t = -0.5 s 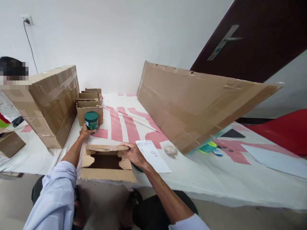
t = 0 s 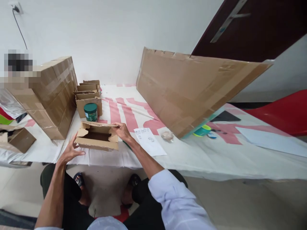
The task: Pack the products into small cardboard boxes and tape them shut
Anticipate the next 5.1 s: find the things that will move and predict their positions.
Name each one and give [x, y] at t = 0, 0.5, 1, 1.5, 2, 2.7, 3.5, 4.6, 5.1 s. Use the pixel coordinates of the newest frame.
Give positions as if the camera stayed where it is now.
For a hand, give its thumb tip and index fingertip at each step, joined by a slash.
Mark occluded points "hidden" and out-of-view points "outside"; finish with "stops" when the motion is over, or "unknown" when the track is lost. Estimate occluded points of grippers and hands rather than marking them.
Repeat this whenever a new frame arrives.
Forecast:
green tub with lid: [91, 112] [91, 112] [91, 112] [91, 112] [91, 112] [91, 112] [91, 112] [110, 95] [101, 93]
small open cardboard box: [97, 137] [95, 137] [94, 135] [94, 135] [90, 128] [86, 120] hidden [99, 105] [90, 104]
left hand: [85, 153]/[82, 134] [86, 145]/[83, 143] [84, 145]/[75, 139] [96, 146]/[96, 141] [101, 137]/[81, 132] [99, 129]/[79, 125] unknown
right hand: [109, 126]/[109, 127] [116, 131]/[114, 126] [116, 135]/[114, 130] [108, 145]/[113, 135] [108, 142]/[106, 134] [112, 147]/[108, 141] [112, 147]/[108, 142] [110, 100]/[109, 101] [101, 101]/[102, 101]

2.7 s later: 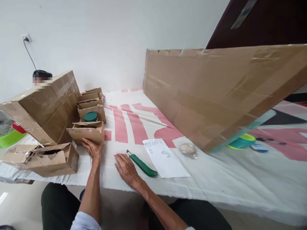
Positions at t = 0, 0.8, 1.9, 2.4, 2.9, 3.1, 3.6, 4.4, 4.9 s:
green tub with lid: [91, 118] [91, 118] [111, 107] [100, 105] [98, 104] stops
small open cardboard box: [87, 133] hidden [100, 117] [91, 117] [91, 115] [88, 115] stops
right hand: [117, 163]/[112, 157] [117, 164]/[111, 157] [113, 110]/[113, 110] [103, 111]/[106, 110] [109, 106]/[109, 106] [127, 109]/[125, 108] [138, 163]/[135, 155] [141, 164]/[143, 154] [151, 161]/[151, 153]

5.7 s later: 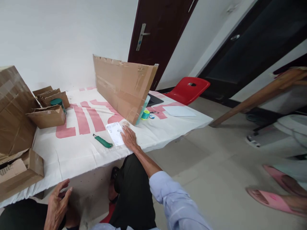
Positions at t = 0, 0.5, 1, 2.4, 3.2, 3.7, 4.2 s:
small cardboard box with torn flaps: [19, 174] [19, 174] [19, 174] [68, 172] [82, 163] [80, 164] [77, 168]
left hand: [72, 187]/[69, 182] [72, 188]/[70, 183] [66, 190]/[63, 185] [50, 185]/[45, 180] [72, 195]/[60, 163] [73, 191]/[58, 162] [68, 195]/[56, 169]
right hand: [122, 133]/[122, 129] [126, 128]/[124, 124] [122, 136]/[121, 132] [87, 165]/[86, 151] [103, 148]/[100, 142] [104, 149]/[100, 144] unknown

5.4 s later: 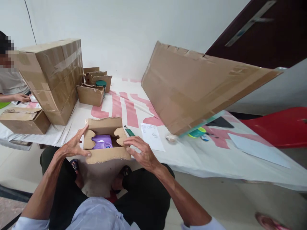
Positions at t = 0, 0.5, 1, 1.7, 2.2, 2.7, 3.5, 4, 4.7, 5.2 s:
small cardboard box with torn flaps: [106, 141] [105, 142] [105, 145] [107, 146] [110, 145] [112, 144] [113, 138] stops
purple tissue pack: [102, 142] [102, 142] [102, 142] [106, 145] [105, 144] [102, 144] [118, 121] [112, 97] [105, 101] [107, 88]
left hand: [91, 154]/[89, 125] [91, 152]/[90, 126] [94, 160]/[90, 130] [98, 163]/[100, 137] [94, 161]/[99, 139] [96, 158]/[93, 130] [98, 134]/[94, 111] [104, 109]/[91, 90] [99, 109]/[92, 104] [99, 98]/[92, 92]
right hand: [125, 149]/[121, 146] [116, 143]/[115, 144] [119, 147]/[118, 147] [114, 150]/[110, 142] [108, 148]/[108, 141] [110, 143]/[107, 138] [127, 114]/[126, 117] [127, 102]/[119, 92] [113, 98]/[107, 105] [119, 90]/[108, 92]

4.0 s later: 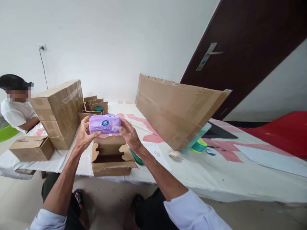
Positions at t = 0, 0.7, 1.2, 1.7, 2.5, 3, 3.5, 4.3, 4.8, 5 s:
small cardboard box with torn flaps: [112, 158] [112, 158] [112, 158] [112, 158] [113, 155] [114, 157] [113, 153] [94, 136] [95, 128] [95, 125]
purple tissue pack: [105, 125] [102, 126] [102, 117] [103, 110] [93, 128] [96, 124] [96, 122] [96, 122] hidden hidden
left hand: [101, 133]/[91, 118] [99, 132]/[93, 128] [98, 124]/[92, 119] [97, 119]/[92, 112] [88, 129]/[85, 129] [92, 125]/[89, 127] [90, 129]/[86, 130] [98, 146]/[96, 152] [99, 139]/[97, 144] [98, 134]/[96, 139]
right hand: [119, 126]/[113, 118] [110, 123]/[106, 128] [113, 117]/[105, 117] [116, 112]/[107, 110] [119, 139]/[119, 134] [121, 144]/[123, 149] [120, 142]/[123, 147] [109, 131]/[109, 130] [113, 155]/[111, 153] [113, 155]/[111, 153]

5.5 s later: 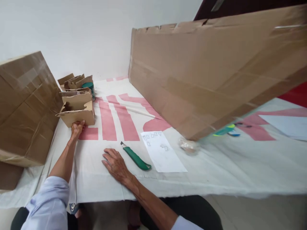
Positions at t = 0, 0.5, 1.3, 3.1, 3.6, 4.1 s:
small cardboard box with torn flaps: [77, 111] [78, 117] stops
small taped cardboard box: [10, 176] [10, 176] [10, 176] [16, 181] [63, 183] [103, 176]
left hand: [84, 120]/[84, 126] [92, 129]/[90, 129] [34, 223]/[34, 215] outside [26, 213]/[17, 201] [72, 224]/[63, 203]
right hand: [104, 161]/[101, 159] [103, 158]/[101, 158] [131, 168]/[130, 160] [132, 171]/[130, 161] [132, 170]/[130, 160] [113, 183]/[112, 163]

